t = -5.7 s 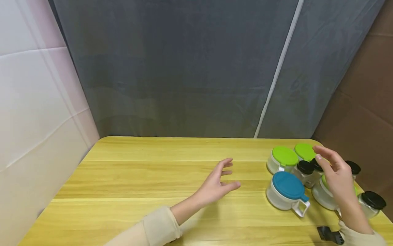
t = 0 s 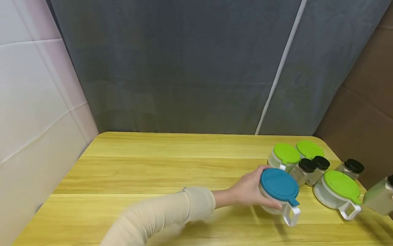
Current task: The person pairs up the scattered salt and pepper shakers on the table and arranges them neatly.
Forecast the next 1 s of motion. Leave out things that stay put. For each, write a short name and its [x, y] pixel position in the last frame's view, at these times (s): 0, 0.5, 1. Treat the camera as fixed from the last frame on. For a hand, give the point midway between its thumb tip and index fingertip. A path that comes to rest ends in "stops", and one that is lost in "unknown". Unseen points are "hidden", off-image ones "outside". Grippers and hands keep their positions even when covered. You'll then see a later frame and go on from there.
blue-lidded seasoning pot: hidden [266, 182] [252, 173]

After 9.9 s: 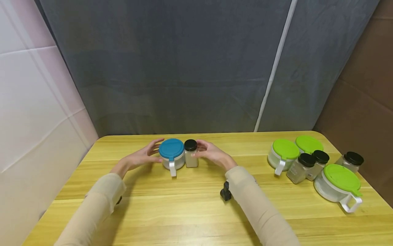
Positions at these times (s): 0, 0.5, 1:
left hand: [156, 148] [153, 139] [160, 131]
right hand: [184, 148] [190, 145] [200, 141]

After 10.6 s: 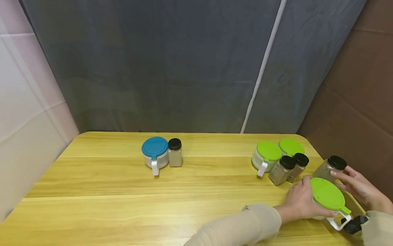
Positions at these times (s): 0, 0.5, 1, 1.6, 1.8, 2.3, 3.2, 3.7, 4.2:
green-lidded seasoning pot: [325, 199] [325, 203] [321, 207] [300, 201] [293, 199] [272, 190] [243, 175] [229, 171] [220, 169]
black-capped glass shaker: [330, 170] [336, 166] [340, 163] [345, 163] [344, 163] [339, 160] [321, 159] [306, 162] [289, 164]
left hand: [313, 194] [312, 197] [308, 200] [289, 195] [283, 191] [261, 184] [232, 170] [218, 166] [210, 164]
right hand: [321, 170] [327, 162] [331, 161] [338, 161] [338, 159] [334, 156] [311, 155] [297, 158] [282, 161]

